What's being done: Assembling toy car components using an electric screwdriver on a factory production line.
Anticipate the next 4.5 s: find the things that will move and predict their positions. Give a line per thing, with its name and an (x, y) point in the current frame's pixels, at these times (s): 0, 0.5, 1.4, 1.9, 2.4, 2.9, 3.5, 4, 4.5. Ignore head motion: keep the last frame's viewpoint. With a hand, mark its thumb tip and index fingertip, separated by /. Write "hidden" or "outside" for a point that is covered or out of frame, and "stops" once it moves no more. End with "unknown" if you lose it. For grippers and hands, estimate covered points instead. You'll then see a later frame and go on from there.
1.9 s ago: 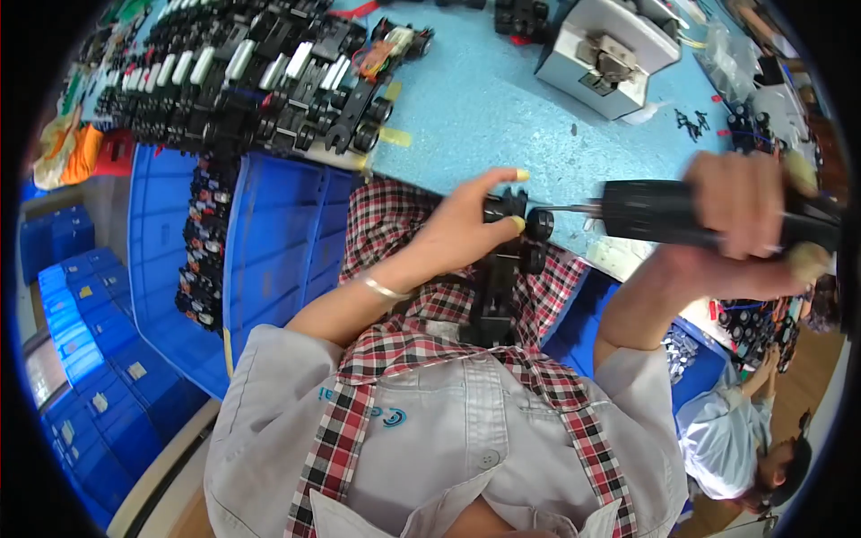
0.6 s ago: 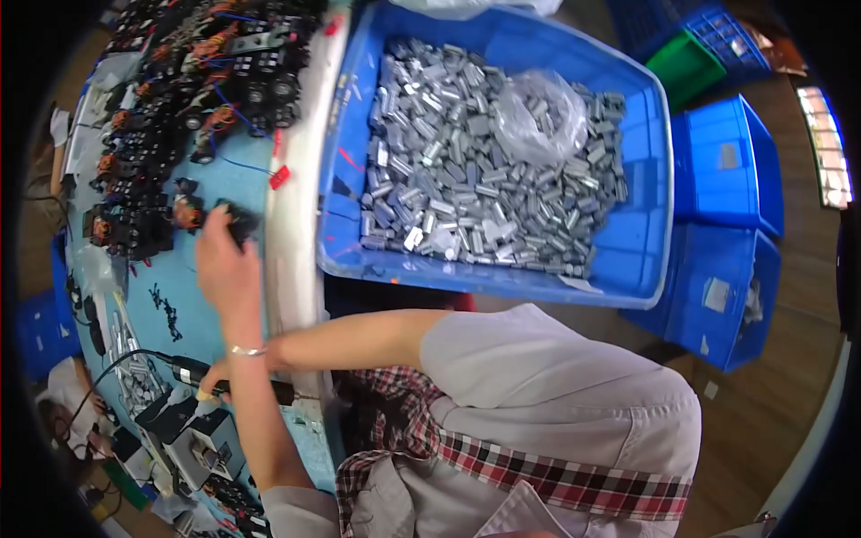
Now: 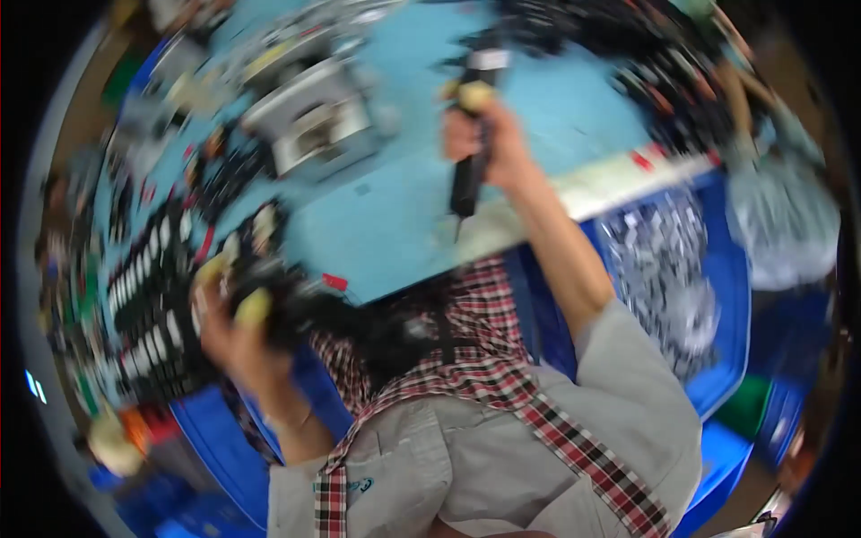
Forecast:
black electric screwdriver: (475, 132) (277, 69) (284, 53) (305, 163) (318, 238) (324, 252) (286, 209) (291, 119) (301, 232)
black toy truck chassis: (323, 323) (408, 335) (404, 337) (406, 335) (404, 342) (403, 342) (399, 337) (397, 339) (404, 341)
left hand: (258, 296)/(223, 259) (399, 302)/(373, 265) (400, 304)/(370, 263) (399, 298)/(369, 259) (399, 300)/(367, 262) (402, 302)/(369, 262) stops
right hand: (477, 96)/(447, 102) (240, 71)/(249, 67) (253, 48)/(256, 46) (287, 153)/(273, 150) (304, 272)/(305, 237) (310, 284)/(311, 242) (276, 191)/(272, 183) (256, 93)/(255, 98) (287, 250)/(281, 228)

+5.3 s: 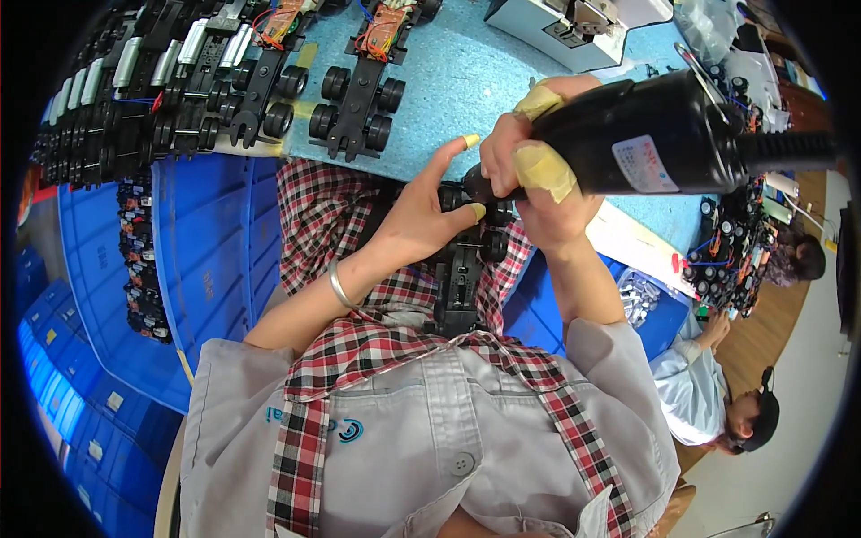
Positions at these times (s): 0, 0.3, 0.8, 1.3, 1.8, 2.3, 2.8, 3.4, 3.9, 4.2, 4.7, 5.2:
black electric screwdriver: (612, 141) (666, 167) (620, 163) (684, 171) (655, 131) (633, 103) (624, 110) (697, 163) outside (689, 72) (654, 185) (661, 188)
black toy truck chassis: (464, 262) (452, 253) (453, 110) (433, 112) stops
black toy truck chassis: hidden hidden hidden hidden (712, 274) (716, 269) (752, 280) (540, 271) (490, 252) (492, 266) (487, 273) (491, 264)
left hand: (476, 214)/(469, 149) (457, 197)/(445, 132) (426, 205)/(469, 183) (671, 288)/(695, 290) (700, 282)/(708, 295) (698, 276)/(700, 282) (736, 284)/(747, 295) (558, 221)/(564, 168) (506, 210)/(499, 167) (508, 221)/(493, 153) (506, 224)/(490, 154) (508, 218)/(494, 147)
right hand: (505, 154)/(531, 94) (634, 201)/(638, 105) (644, 137)/(627, 129) (666, 194)/(666, 171) (655, 129)/(635, 139) (620, 112)/(602, 116) (615, 110)/(595, 112) (710, 151)/(695, 128) outside (728, 27)/(694, 9) (611, 180)/(607, 134) (606, 206)/(609, 154)

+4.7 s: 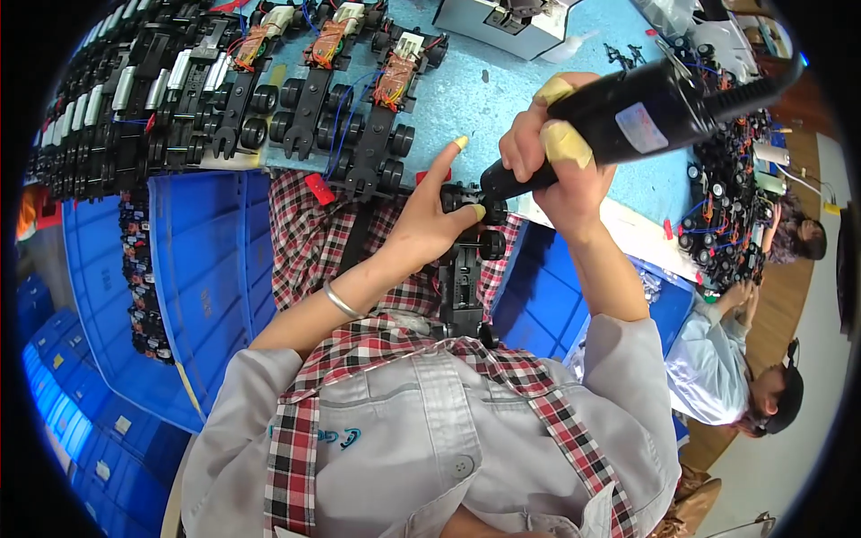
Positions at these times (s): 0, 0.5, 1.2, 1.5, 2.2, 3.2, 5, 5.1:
black electric screwdriver: (599, 128) (606, 129) (619, 14) (574, 92) (556, 132) (618, 116) outside outside
black toy truck chassis: (465, 262) (467, 252) (471, 249) (468, 259) (461, 260) hidden (496, 119) (496, 119)
left hand: (478, 211)/(457, 146) (479, 205)/(460, 138) (478, 210)/(458, 144) (482, 210)/(461, 142) (475, 211)/(453, 146) (655, 268)/(682, 263) (466, 213)/(468, 176) (467, 212)/(470, 172)
right hand: (547, 127)/(542, 89) (546, 153)/(548, 108) outside (533, 95)/(520, 55) (478, 157)/(507, 101) (610, 131)/(588, 120) outside outside

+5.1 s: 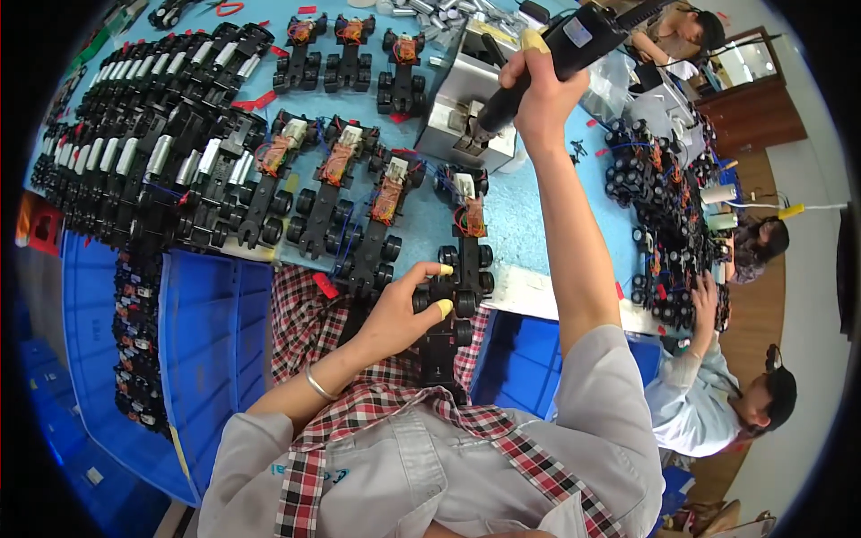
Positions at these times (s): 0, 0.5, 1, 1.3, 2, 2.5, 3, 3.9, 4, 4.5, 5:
black electric screwdriver: (552, 67) (672, 220) (634, 293) (606, 278) (599, 275) (588, 282) (625, 125) (591, 254) (585, 257) (576, 277) (697, 345)
black toy truck chassis: (444, 336) (521, 365) (488, 357) (486, 359) (488, 357) (489, 351) (491, 355) (491, 355) (491, 357) (491, 352) (569, 293)
left hand: (446, 305)/(446, 274) (541, 336)/(542, 287) (491, 312)/(470, 260) (490, 319)/(476, 266) (493, 319)/(478, 266) (491, 317)/(479, 264) (494, 320)/(478, 268) (493, 316)/(477, 262) (493, 317)/(477, 263) (491, 318)/(474, 263) (566, 311)/(604, 283)
right hand: (528, 43)/(520, 64) (755, 204)/(724, 169) (662, 298)/(638, 255) (599, 275)/(595, 244) (587, 273)/(584, 241) (573, 299)/(568, 257) (622, 99)/(601, 94) (583, 253)/(568, 223) (564, 258)/(556, 231) (539, 284)/(546, 249) (741, 365)/(740, 334)

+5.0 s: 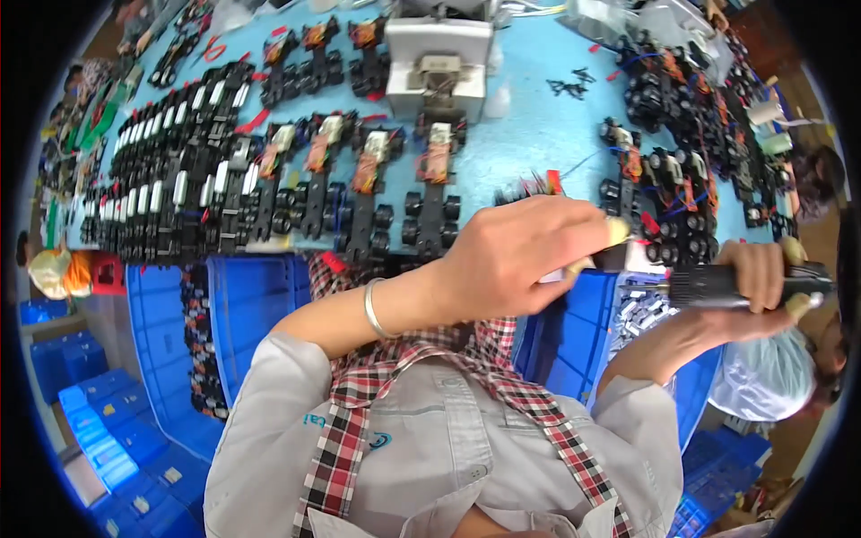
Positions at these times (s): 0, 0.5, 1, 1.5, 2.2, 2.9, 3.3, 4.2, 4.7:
black electric screwdriver: (747, 285) (694, 316) (734, 312) outside (504, 66) (479, 136) (542, 27) (450, 80) (403, 117)
black toy truck chassis: (558, 229) (517, 210) stops
black toy truck chassis: (624, 172) (636, 173) (591, 88) (439, 277) (453, 284) (463, 295) (460, 287) (470, 293) (437, 313)
left hand: (561, 251)/(594, 210) (612, 248)/(638, 233) (595, 83)/(617, 49) (434, 228)/(436, 199) (440, 227)/(436, 196) (453, 233)/(446, 204) (442, 227)/(434, 198) (449, 224)/(439, 193) (450, 226)/(435, 178)
right hand: (805, 315)/(800, 267) (700, 317)/(688, 284) (735, 325)/(732, 276) outside (513, 14)/(467, 23) (418, 189)/(440, 111) outside (437, 82)/(415, 64) (375, 208)/(380, 134)

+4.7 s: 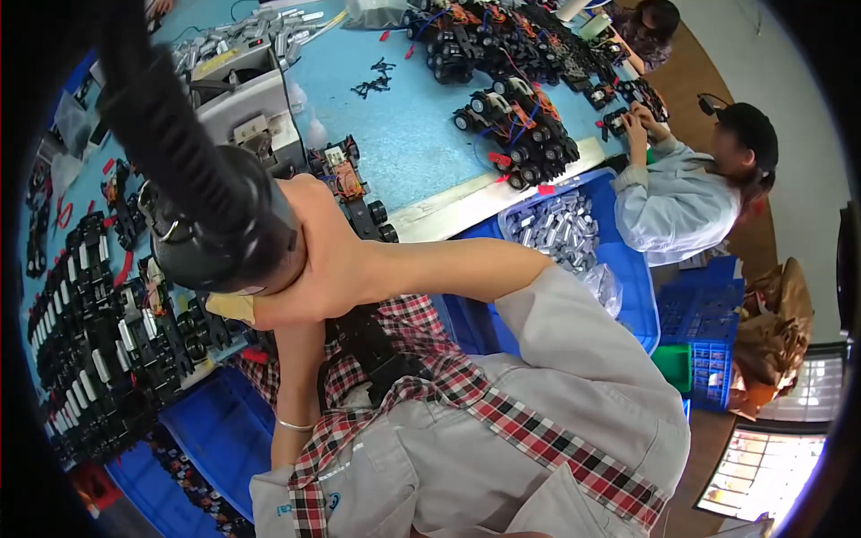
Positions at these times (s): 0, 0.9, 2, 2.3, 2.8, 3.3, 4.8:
black electric screwdriver: (222, 222) (341, 35) stops
black toy truck chassis: (366, 347) (254, 411) (160, 297) stops
small silver plastic tank part: hidden hidden hidden hidden (277, 57) (347, 230) (370, 219)
small silver plastic tank part: hidden hidden hidden hidden hidden (406, 231) (405, 203)
left hand: (324, 273)/(289, 238) (151, 532)/(121, 456) (279, 46)/(277, 46) (264, 68)/(259, 61) (298, 42)/(296, 36) (371, 180)/(361, 170) (370, 153)/(358, 145)
right hand: (248, 304)/(217, 242) (322, 19)/(327, 23) (439, 206)/(439, 190) (523, 299)/(527, 302) (504, 303)/(505, 313) (434, 188)/(420, 183) (429, 142)/(425, 125)

